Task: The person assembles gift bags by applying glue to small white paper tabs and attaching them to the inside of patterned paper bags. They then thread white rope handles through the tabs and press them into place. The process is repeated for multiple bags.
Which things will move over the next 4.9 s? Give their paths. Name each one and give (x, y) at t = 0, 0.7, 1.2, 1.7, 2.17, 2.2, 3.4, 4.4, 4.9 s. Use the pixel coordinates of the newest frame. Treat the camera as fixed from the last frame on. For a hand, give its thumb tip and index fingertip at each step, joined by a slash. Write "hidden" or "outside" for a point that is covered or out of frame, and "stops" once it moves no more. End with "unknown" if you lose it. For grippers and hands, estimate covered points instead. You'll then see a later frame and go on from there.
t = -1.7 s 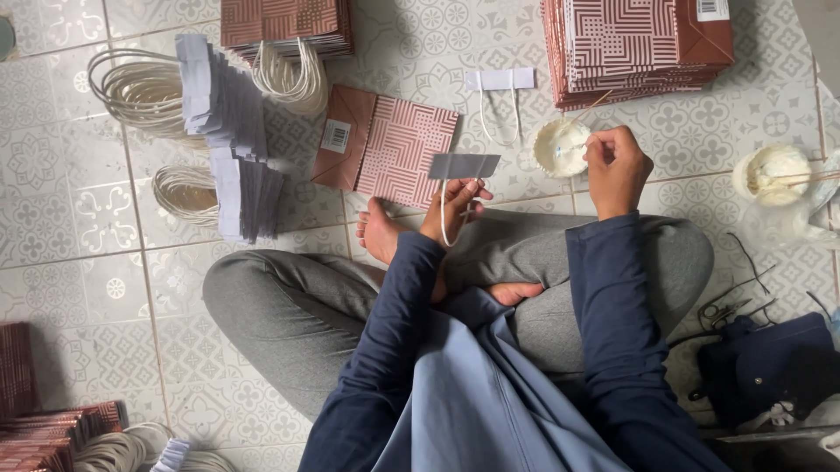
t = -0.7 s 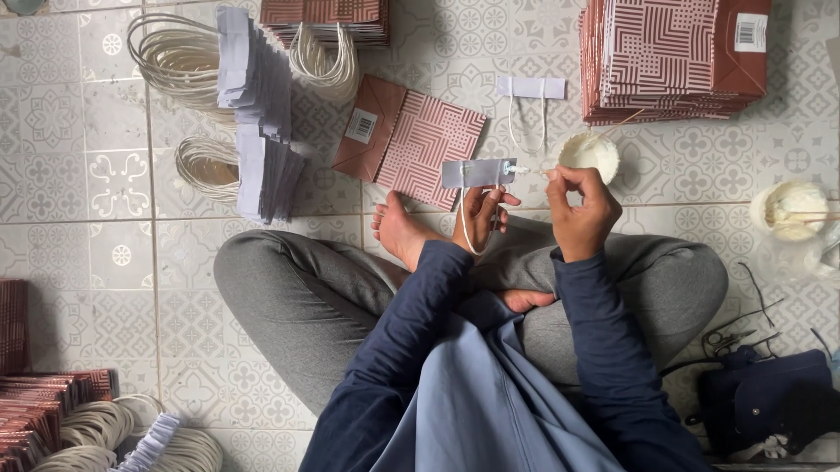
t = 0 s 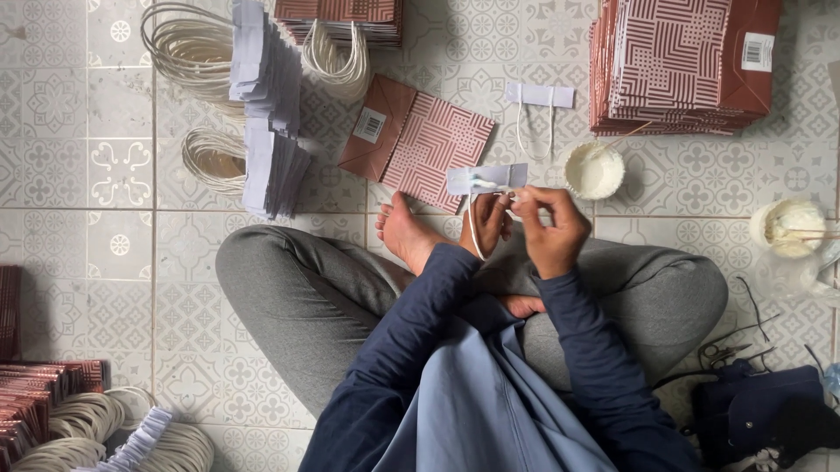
white rope handle with paper tab: (486, 187) (481, 184) (479, 181) (474, 179) (474, 179) (474, 178) (481, 179) (483, 178) (470, 175)
thin glue brush with blue tip: (501, 189) (471, 206) (525, 180) (520, 178) (503, 179) (505, 177) (538, 166) (562, 162) (619, 164)
left hand: (505, 194)/(512, 200) (503, 194)/(513, 192) (501, 185)/(507, 190) (496, 184)/(499, 190) (498, 184)/(500, 192) (498, 183)/(500, 191) (504, 185)/(506, 192) (505, 189)/(512, 183) (493, 183)/(501, 176)
right hand: (526, 191)/(527, 191) (479, 219)/(476, 225) (543, 190)/(536, 195) (548, 191)/(546, 194) (535, 187)/(535, 186) (540, 185)/(540, 184) (579, 166)/(581, 174) (610, 164)/(608, 170) (653, 175)/(657, 171)

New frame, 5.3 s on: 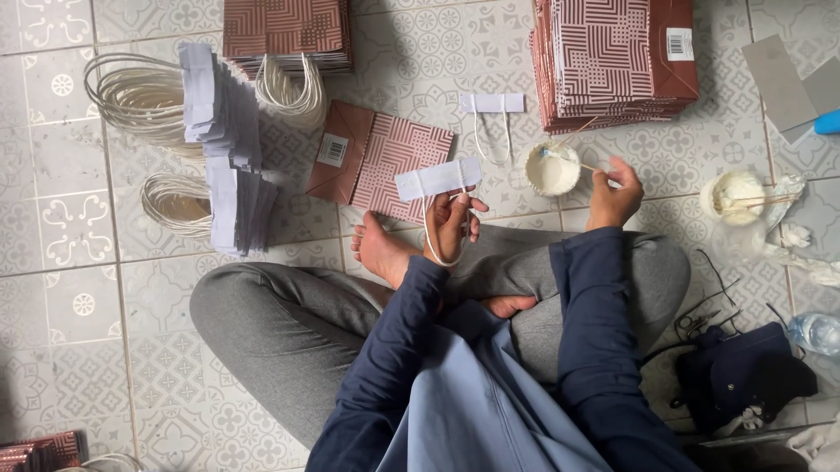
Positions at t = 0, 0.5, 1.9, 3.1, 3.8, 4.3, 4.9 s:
white rope handle with paper tab: (440, 187) (441, 192) (455, 174) (449, 214) (439, 215) stops
left hand: (464, 194)/(471, 187) (468, 189)/(470, 184) (446, 193)/(436, 198) (413, 192)/(411, 189) (416, 190)/(412, 188) (422, 189)/(418, 190) (424, 191)/(419, 191)
right hand: (600, 170)/(613, 158) (540, 174)/(530, 163) (483, 191)/(486, 177) (470, 205)/(469, 198) (456, 184)/(449, 182) stops

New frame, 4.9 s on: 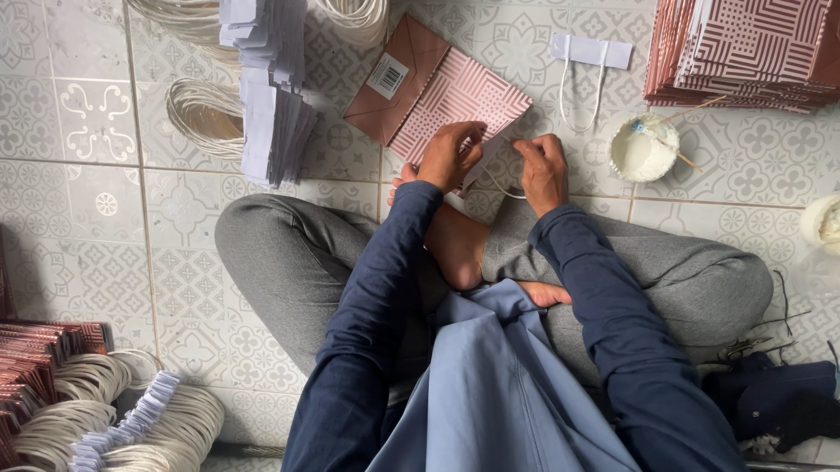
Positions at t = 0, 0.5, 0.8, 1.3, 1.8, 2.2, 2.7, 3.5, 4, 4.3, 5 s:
white rope handle with paper tab: (497, 181) (497, 182) (500, 183) (504, 184) (513, 186) (511, 182) (511, 182) (512, 189) (512, 189) (512, 189) (542, 165)
left hand: (483, 145)/(478, 144) (483, 145)/(478, 145) (486, 149)/(481, 147) (489, 162)/(494, 136) (508, 130)/(503, 125) (518, 131)/(525, 97) (521, 133)/(524, 92) (517, 133)/(524, 95) (514, 134)/(523, 94) (520, 139)/(522, 96) (456, 159)/(420, 148)
right hand: (524, 147)/(514, 144) (525, 147)/(515, 146) (524, 147)/(515, 144) (524, 148)/(514, 143) (528, 144)/(520, 147) (522, 139)/(522, 134) (523, 139)/(526, 134) (523, 110)/(524, 82) (528, 100)/(521, 68) (530, 105)/(525, 90) (479, 203)/(464, 191)

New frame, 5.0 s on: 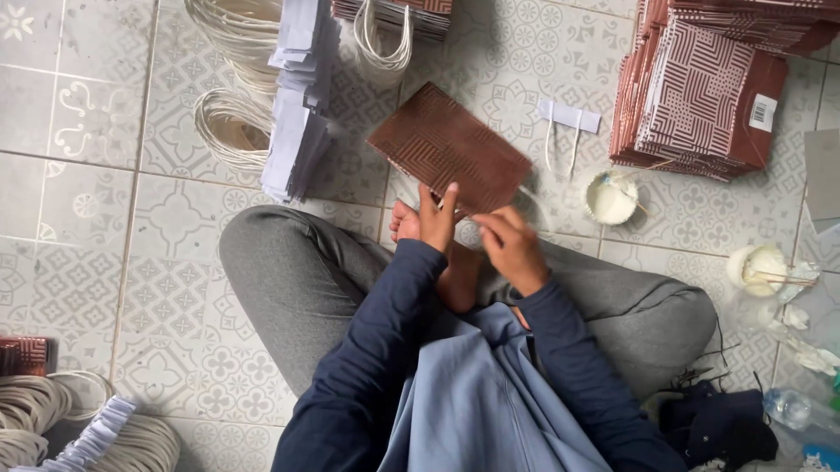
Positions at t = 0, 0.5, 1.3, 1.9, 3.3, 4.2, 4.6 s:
copper patterned paper gift bag: (449, 148) (478, 141) (475, 126) stops
white rope handle with paper tab: (532, 203) (518, 226) (512, 199) (505, 190) (507, 214) stops
white rope handle with paper tab: (566, 126) (569, 125) (604, 242) (518, 202) (515, 224) stops
left hand: (463, 190)/(426, 179) (481, 208)/(468, 162) (479, 185)/(483, 162) (478, 182)/(484, 163) (474, 204)/(482, 168) stops
right hand: (485, 228)/(474, 216) (540, 146)/(553, 134) (639, 252)/(637, 241) (541, 204)/(536, 195) (528, 209)/(528, 202) stops

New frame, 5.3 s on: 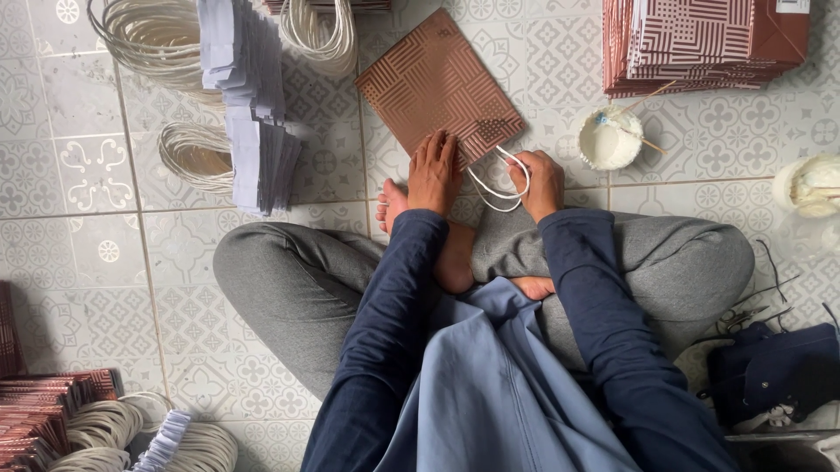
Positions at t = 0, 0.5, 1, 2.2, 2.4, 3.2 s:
left hand: (455, 173)/(453, 138) (456, 174)/(453, 141) (458, 177)/(454, 144) (463, 188)/(453, 152) (435, 181)/(427, 163) (440, 197)/(433, 177)
right hand: (510, 167)/(509, 162) (511, 168)/(512, 162) (511, 172)/(508, 158) (428, 132)/(422, 100) (416, 136)/(411, 102) (427, 137)/(424, 103)

